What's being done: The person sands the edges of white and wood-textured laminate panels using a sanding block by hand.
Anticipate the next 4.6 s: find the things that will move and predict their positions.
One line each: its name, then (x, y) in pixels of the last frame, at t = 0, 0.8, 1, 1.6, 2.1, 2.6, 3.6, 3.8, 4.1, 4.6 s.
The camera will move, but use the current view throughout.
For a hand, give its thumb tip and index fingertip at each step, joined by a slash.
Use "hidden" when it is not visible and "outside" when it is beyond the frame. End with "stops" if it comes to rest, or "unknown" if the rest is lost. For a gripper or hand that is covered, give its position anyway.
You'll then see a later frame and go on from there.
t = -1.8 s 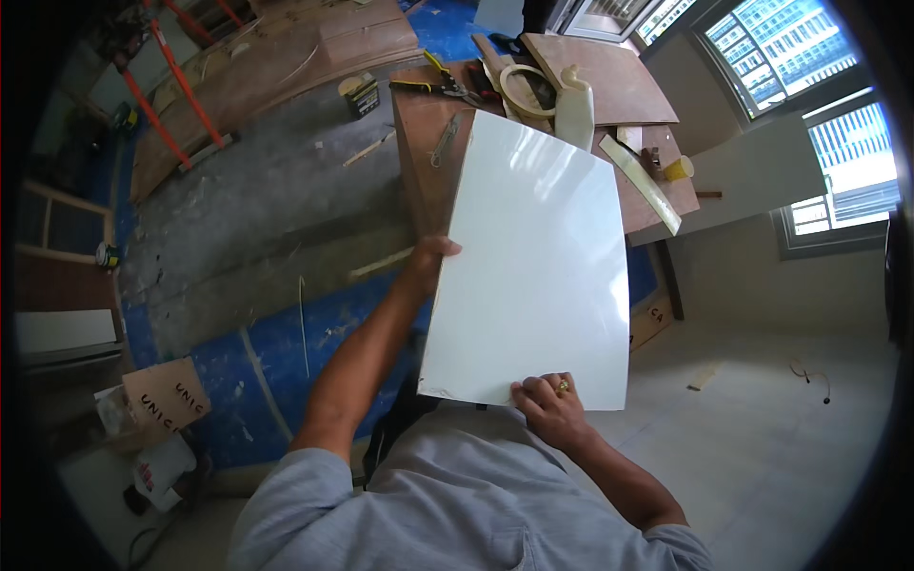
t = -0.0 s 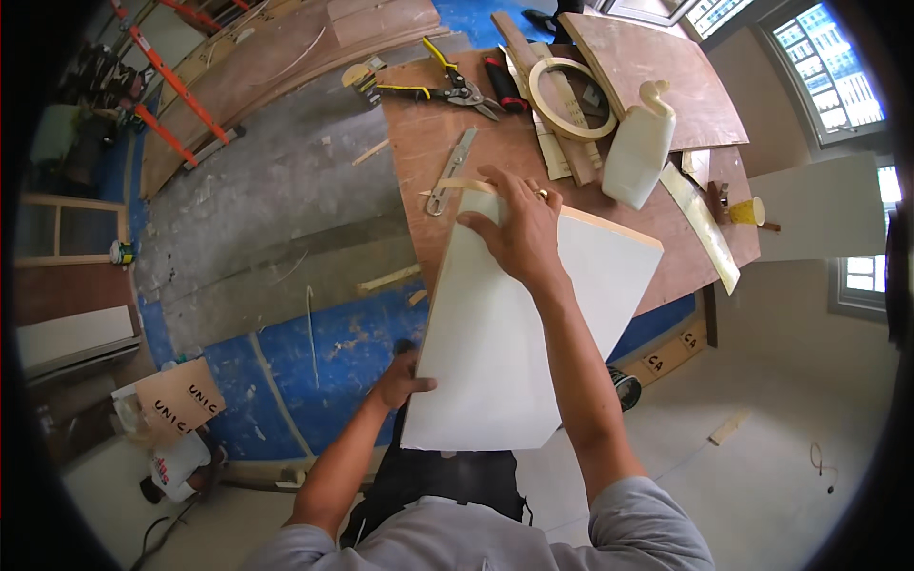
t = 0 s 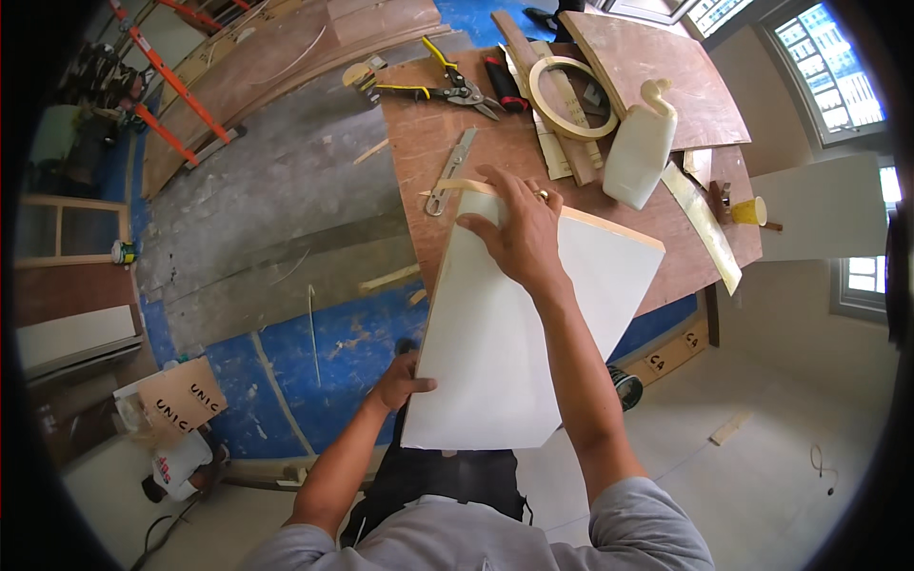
white laminate panel: (511, 317) (511, 327) (511, 329) (510, 324) (508, 322) (507, 324) (506, 330) stops
silver utility knife: (451, 170) (451, 170) (451, 170) (451, 170) (451, 170) (451, 170) (408, 186) (421, 238) (447, 222) (452, 220)
left hand: (437, 385)/(444, 360) (410, 311)/(409, 300) (433, 188)/(440, 180) (457, 193)/(460, 189) (452, 182)/(456, 180) (438, 174)/(436, 166) (413, 226)/(414, 211) (422, 249)/(424, 228) (447, 237)/(442, 218) (449, 233)/(449, 221)
right hand: (465, 219)/(483, 171) (473, 214)/(481, 181) (471, 211)/(478, 181) (470, 214)/(477, 185) (473, 214)/(477, 185) (472, 215)/(478, 185) (481, 208)/(489, 180) (491, 196)/(487, 172) (497, 167)/(490, 176) (477, 195)/(486, 182)

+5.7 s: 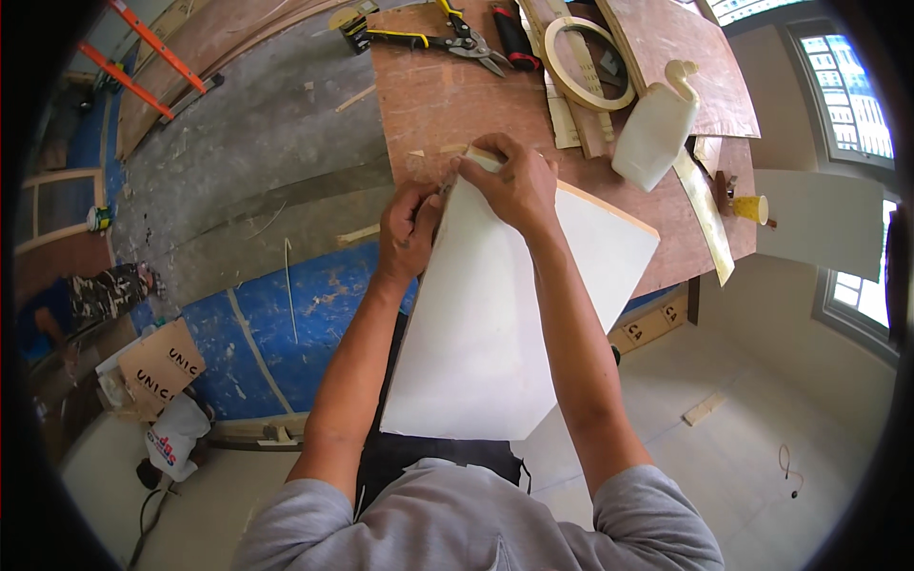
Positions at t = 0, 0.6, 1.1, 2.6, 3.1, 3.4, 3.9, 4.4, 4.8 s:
white laminate panel: (500, 303) (496, 300) (493, 299) (504, 317) (504, 311) (496, 299) (735, 297) (798, 209) (774, 212)
silver utility knife: (447, 186) (448, 182) (450, 168) (431, 151) stops
left hand: (434, 198)/(437, 193) (438, 195)/(440, 191) (441, 186)/(444, 186) (426, 292)/(421, 280) (417, 277)/(406, 280) (411, 270)/(402, 276) (568, 256)/(543, 208) (632, 132)/(630, 87) (625, 155)/(628, 111)
right hand: (458, 165)/(481, 149) (462, 164)/(483, 150) (459, 162)/(484, 147) (487, 171)/(492, 145) (580, 197)/(583, 186) (602, 280)/(578, 278) (812, 326)/(788, 298) (821, 318)/(812, 272) (801, 308)/(797, 272)

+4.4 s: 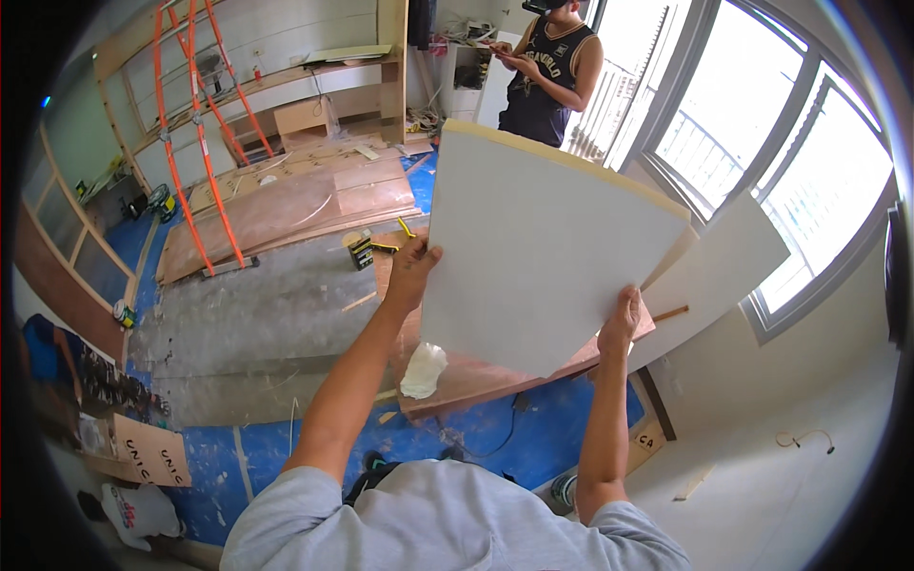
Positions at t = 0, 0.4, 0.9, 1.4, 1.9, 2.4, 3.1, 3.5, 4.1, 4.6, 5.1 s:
white laminate panel: (536, 246) (549, 261) (540, 261) (507, 253) (492, 232) (510, 236) (561, 257) (571, 269) (564, 255) (573, 260) (579, 264)
left hand: (440, 249)/(443, 239) (455, 264)/(458, 252) (464, 277)/(465, 264) (474, 268)/(468, 229) (502, 227)/(494, 173) (494, 220)/(486, 171) (473, 172)/(479, 160) (461, 168)/(469, 151) (467, 152)/(474, 142) (488, 148)/(492, 148) (582, 207)/(580, 187)
right hand: (631, 288)/(619, 276) (634, 302)/(625, 289) (652, 242)/(671, 225) (501, 200)/(505, 165) (493, 204)/(503, 169) (486, 195)/(491, 158) (492, 183)/(484, 174) (483, 182)/(483, 171) (698, 238)/(683, 234) (682, 232)/(676, 226) (636, 233)/(648, 213)

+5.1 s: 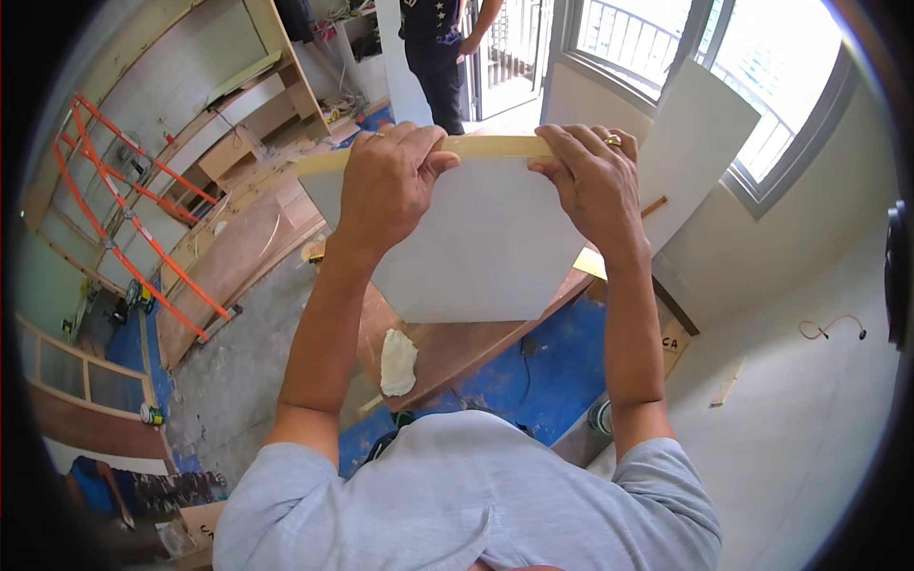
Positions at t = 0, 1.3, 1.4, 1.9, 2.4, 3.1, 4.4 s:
white laminate panel: (471, 231) (457, 244) (462, 246) (448, 251) (426, 245) (454, 228) (384, 255)
left hand: (451, 162)/(440, 138) (442, 171)/(439, 122) (389, 158)/(385, 116) (374, 172)/(370, 138) (365, 177)/(360, 142) (355, 177)/(351, 155) (359, 196)/(351, 181)
right hand: (536, 164)/(543, 133) (500, 168)/(499, 142) (507, 170)/(507, 144) (408, 171)/(408, 142) (416, 174)/(412, 150) (410, 216)/(406, 167) (440, 196)/(443, 148)

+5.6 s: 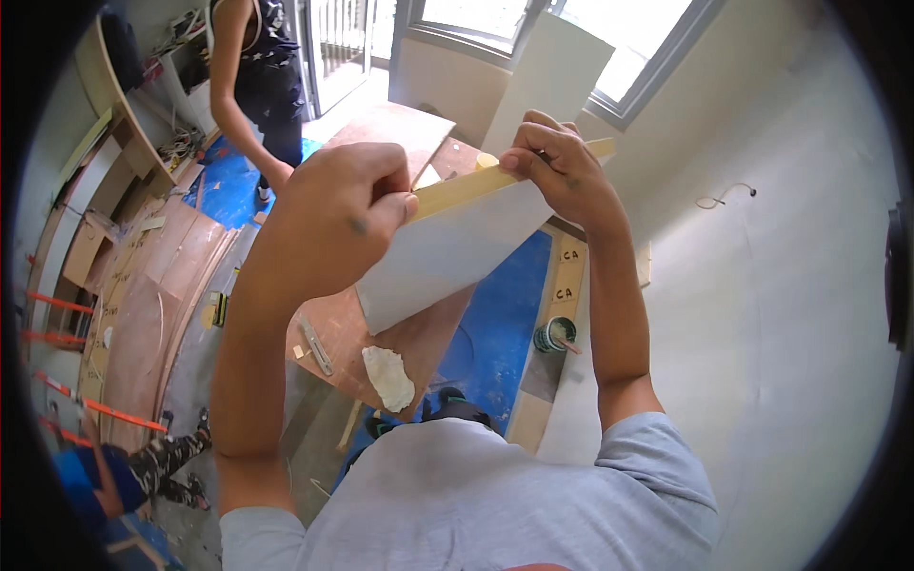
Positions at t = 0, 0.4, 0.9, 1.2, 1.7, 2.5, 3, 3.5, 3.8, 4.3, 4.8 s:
white laminate panel: (443, 243) (467, 223) (499, 214) (498, 208) (500, 216) (514, 211) (500, 222) (482, 233) (481, 233) (472, 234) (437, 243)
left hand: (405, 196)/(396, 203) (437, 161)/(431, 162) (450, 149)/(437, 129) (461, 170)/(426, 118) (534, 116)/(495, 97) (533, 168)/(521, 98) (484, 192)/(449, 98) (336, 236)/(286, 177) (353, 207)/(331, 184) (362, 217)/(341, 180) (370, 242)/(352, 198)
right hand: (508, 156)/(517, 164) (487, 143)/(490, 150) (475, 196)/(476, 122) (559, 146)/(581, 97) (560, 105)/(537, 124) (564, 111)/(540, 117) (560, 106)/(544, 128) (562, 104)/(553, 131) (572, 108)/(549, 125) (523, 167)/(522, 130) (416, 212)/(414, 175)

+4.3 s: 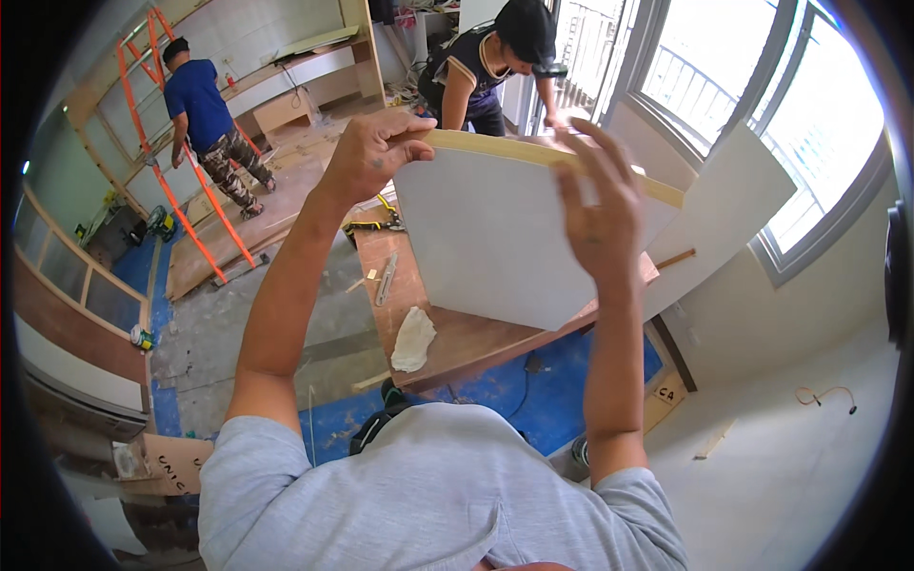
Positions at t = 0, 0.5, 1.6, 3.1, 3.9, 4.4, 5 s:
white laminate panel: (514, 228) (457, 194) (451, 176) (477, 168) (485, 173) (496, 200) (530, 207)
left hand: (429, 157)/(432, 128) (420, 171)/(428, 140) (419, 213)/(422, 167) (422, 212)/(421, 166) (428, 169)/(437, 151) (424, 157)/(439, 144) (418, 142)/(425, 121)
right hand: (557, 170)/(564, 135) (458, 167)/(469, 139) (439, 179)/(489, 172) (467, 175)/(493, 197) (758, 228)/(746, 227) (448, 153)/(486, 108) (677, 206)/(695, 187)

